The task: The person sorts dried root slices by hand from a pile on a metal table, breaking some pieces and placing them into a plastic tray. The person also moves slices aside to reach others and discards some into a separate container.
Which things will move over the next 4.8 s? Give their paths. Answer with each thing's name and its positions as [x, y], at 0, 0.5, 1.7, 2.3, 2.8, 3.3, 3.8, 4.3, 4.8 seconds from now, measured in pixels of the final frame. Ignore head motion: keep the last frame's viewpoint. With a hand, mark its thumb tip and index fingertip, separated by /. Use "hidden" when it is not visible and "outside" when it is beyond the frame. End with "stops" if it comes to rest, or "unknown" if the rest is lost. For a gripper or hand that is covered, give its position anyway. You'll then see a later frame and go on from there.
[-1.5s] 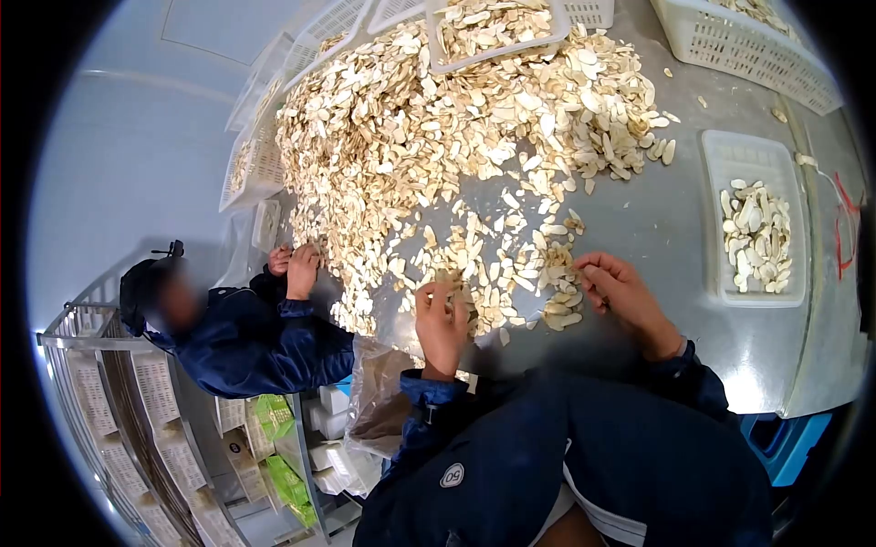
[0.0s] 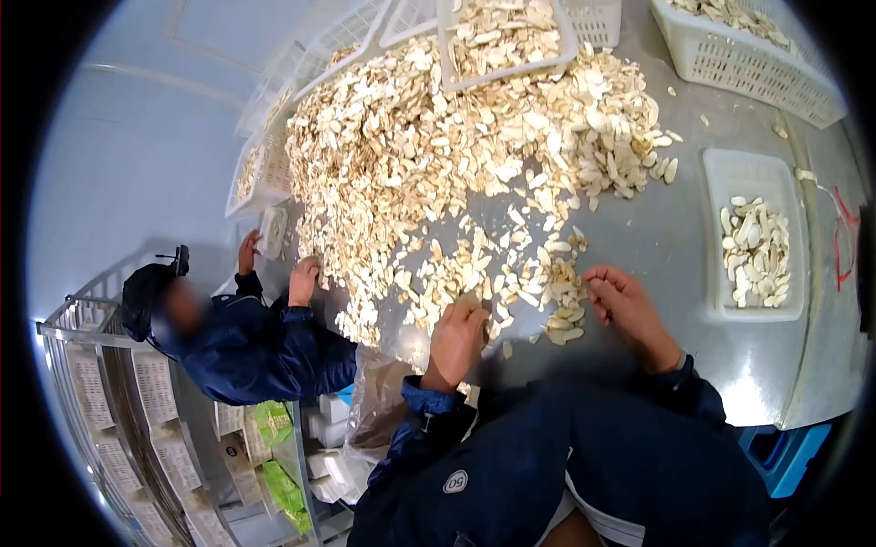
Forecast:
scattered batch of root slices: [493, 280] [523, 285] [498, 281] [505, 280] stops
long pale root slice: hidden hidden hidden hidden [525, 304] [529, 307] [567, 306] [610, 311] [621, 305]
left hand: [481, 323]/[485, 314] [500, 285]/[493, 289] [518, 314]/[519, 304] [554, 322]/[555, 306] [526, 313]/[529, 299] [528, 313]/[530, 297] [568, 315]/[572, 300] [544, 298]/[540, 288] [535, 295]/[534, 274]
right hand: [594, 282]/[583, 281] [596, 284]/[585, 283] [597, 280]/[586, 279] [596, 281]/[585, 280] [596, 281]/[585, 280] [593, 286]/[582, 285] [577, 308]/[580, 313] [598, 283]/[590, 280] [609, 272]/[601, 270]

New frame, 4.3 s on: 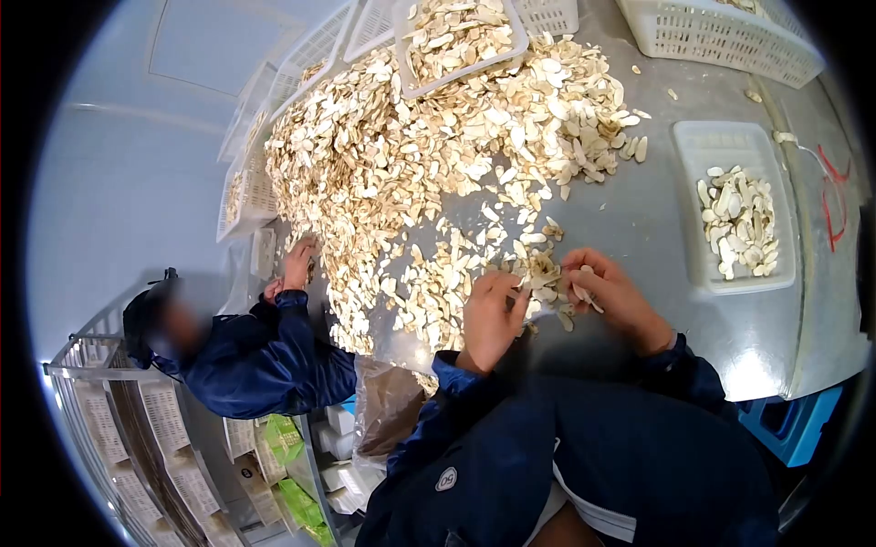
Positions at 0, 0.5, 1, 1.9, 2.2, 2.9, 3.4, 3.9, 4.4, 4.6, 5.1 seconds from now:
scattered batch of root slices: [458, 280] [458, 280] [458, 280] [476, 271] [473, 273] [458, 272] stops
oval pale root slice: hidden hidden hidden hidden hidden [529, 244] [537, 246] [555, 267] [574, 267] [569, 268] [566, 270]
left hand: [521, 291]/[515, 281] [512, 288]/[509, 268] [506, 297]/[513, 281] [573, 299]/[579, 286] [548, 294]/[557, 276] [524, 249]/[527, 238] [533, 254]/[541, 243] [543, 267]/[549, 260] [539, 267]/[541, 253] [535, 277]/[538, 265] [533, 286]/[535, 276]
right hand: [572, 271]/[563, 269] [583, 259]/[575, 257] [590, 253]/[583, 252] [591, 254]/[583, 252] [586, 258]/[576, 260] [580, 263]/[568, 266] [579, 262]/[567, 267] [577, 261]/[561, 273] [577, 266]/[566, 260] stops

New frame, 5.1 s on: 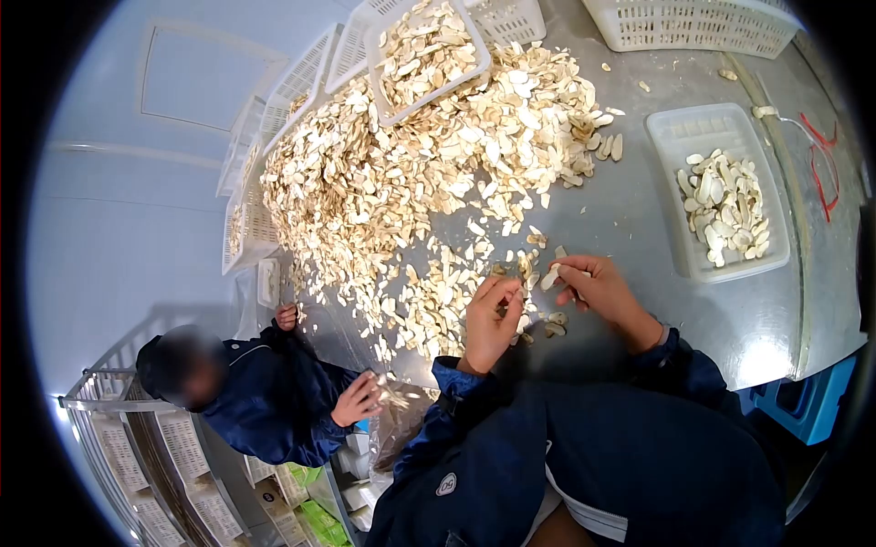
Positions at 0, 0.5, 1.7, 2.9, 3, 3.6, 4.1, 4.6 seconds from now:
scattered batch of root slices: [445, 295] [449, 298] [386, 378] hidden hidden hidden hidden hidden
small heap of root slices: hidden hidden hidden [366, 238] [363, 222] [373, 217] [411, 252] [457, 265]
left hand: [519, 295]/[520, 285] [591, 317]/[592, 287] [425, 339]/[407, 331] [382, 232]/[369, 220] [375, 212]/[362, 202] [393, 208]/[378, 202] [414, 223]/[400, 213] [483, 258]/[481, 242]
right hand: [562, 271]/[550, 269] [600, 235]/[589, 228] [586, 244]/[576, 240] [579, 251]/[571, 250] stops

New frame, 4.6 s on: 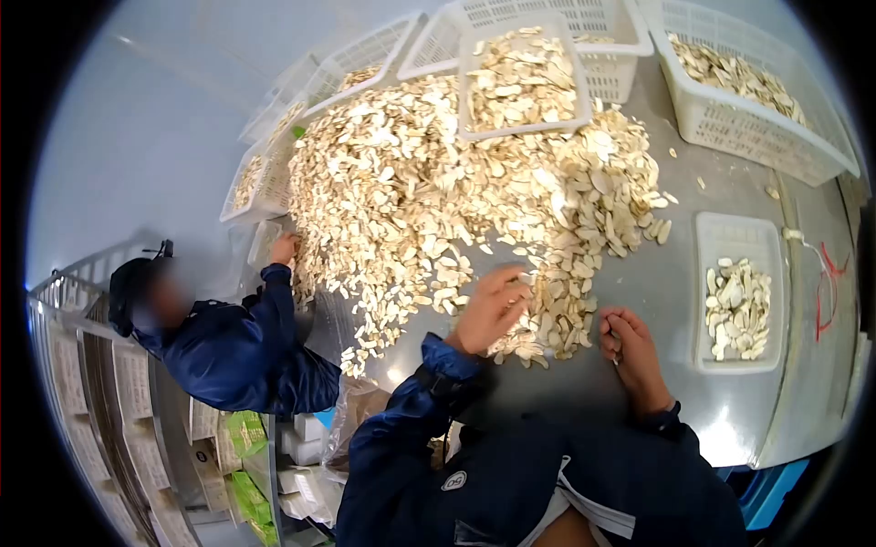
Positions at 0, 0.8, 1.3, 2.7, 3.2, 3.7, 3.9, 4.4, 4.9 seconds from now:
small heap of root slices: [550, 321] [557, 340] [570, 338] [522, 327] stops
handful of root slices: [612, 350] [613, 349] [613, 349] [632, 317] [623, 326] [613, 336] [619, 332] [608, 333] [590, 336]
left hand: [523, 301]/[525, 285] [547, 306]/[538, 301] [567, 322]/[565, 300] [577, 323]/[577, 313] [567, 326]/[567, 315] [551, 365]/[548, 348] [549, 361]/[548, 343] [564, 335]/[571, 330] [573, 345]/[577, 336]
right hand: [612, 317]/[604, 315] [610, 318]/[600, 315] [610, 318]/[600, 316] [636, 306]/[625, 303] [598, 338]/[611, 332] [601, 333]/[607, 319] [604, 328]/[598, 321] [611, 330]/[592, 327] [595, 338]/[583, 336]

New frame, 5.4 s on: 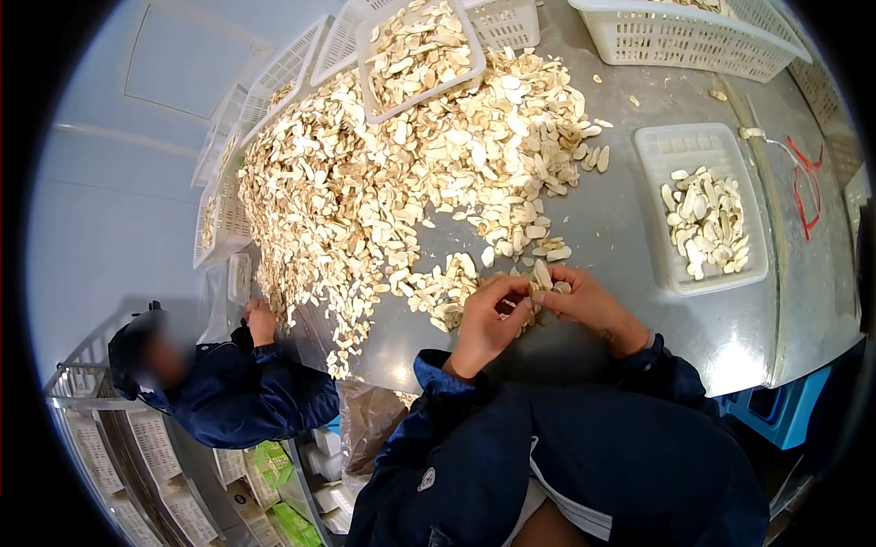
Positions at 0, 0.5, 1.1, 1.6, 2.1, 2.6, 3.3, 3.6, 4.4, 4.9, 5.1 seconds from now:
handful of root slices: [549, 280] [550, 283] [545, 286] [542, 303] [551, 293] [563, 288] [568, 247] [550, 214] [541, 239] [463, 342] [436, 375]
few pale root slices: [508, 306] [511, 309] [506, 319] [515, 301] [505, 296] [531, 284] [470, 316] hidden hidden [412, 276] [387, 269]
left hand: [531, 301]/[530, 287] [534, 315]/[532, 291] [514, 295]/[516, 278] [524, 298]/[529, 289] [529, 296]/[525, 289] [528, 286]/[529, 282] [474, 296]/[484, 288] [546, 337]/[557, 323] [565, 360]/[578, 356] [425, 268]/[427, 256] [394, 261]/[390, 251]
right hand: [536, 294]/[529, 286] [533, 300]/[526, 293] [533, 296]/[526, 293] [535, 293]/[531, 310] [531, 302]/[531, 301] [544, 297]/[547, 291] [565, 252]/[564, 239] [532, 217]/[532, 212] [529, 197]/[524, 199] [453, 346]/[459, 347] [423, 399]/[439, 387]

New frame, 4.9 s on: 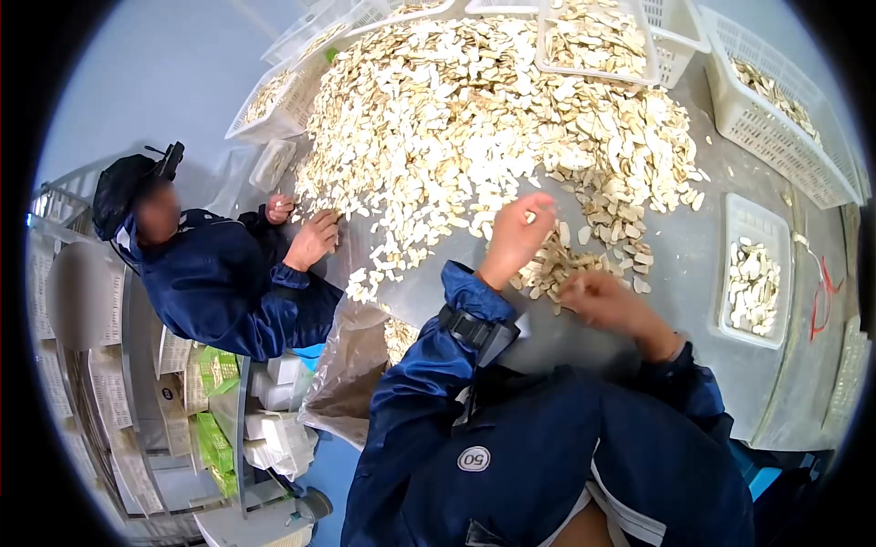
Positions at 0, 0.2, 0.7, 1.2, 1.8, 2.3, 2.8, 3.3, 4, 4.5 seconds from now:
handful of root slices: [571, 295] [527, 321] [524, 317] [629, 260] [636, 264] [629, 240] [622, 243] [607, 258] [587, 272] [534, 328]
few pale root slices: [530, 216] [512, 198] [504, 207] [507, 253] [578, 298] [549, 322] [536, 312] hidden hidden [502, 211]
left hand: [550, 213]/[551, 204] [527, 192]/[523, 182] [508, 177]/[506, 175] [511, 233]/[518, 229] [578, 280]/[595, 273] [566, 289]/[578, 291] [550, 280]/[560, 279] [547, 259]/[553, 258] [564, 257]/[571, 276] [520, 205]/[522, 196]
right hand: [564, 294]/[561, 300] [510, 341]/[518, 336] [505, 331]/[521, 344] [618, 266]/[619, 261] [622, 269]/[623, 270] [626, 244]/[631, 240] [616, 246]/[618, 242] [590, 262]/[590, 271] [576, 278]/[576, 273] [516, 341]/[517, 334]

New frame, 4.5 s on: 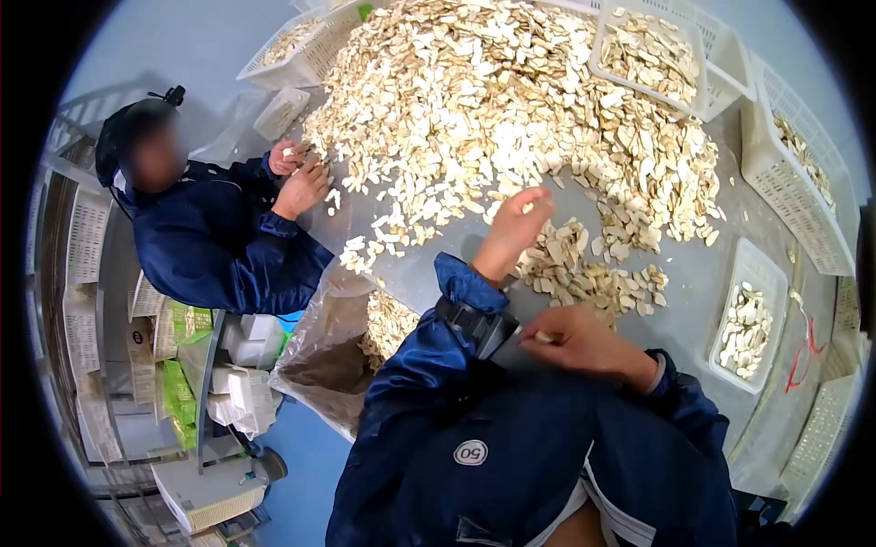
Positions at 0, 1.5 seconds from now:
left hand: [549, 205]/[550, 196] [450, 135]/[448, 142]
right hand: [527, 347]/[526, 339] [463, 414]/[472, 401]

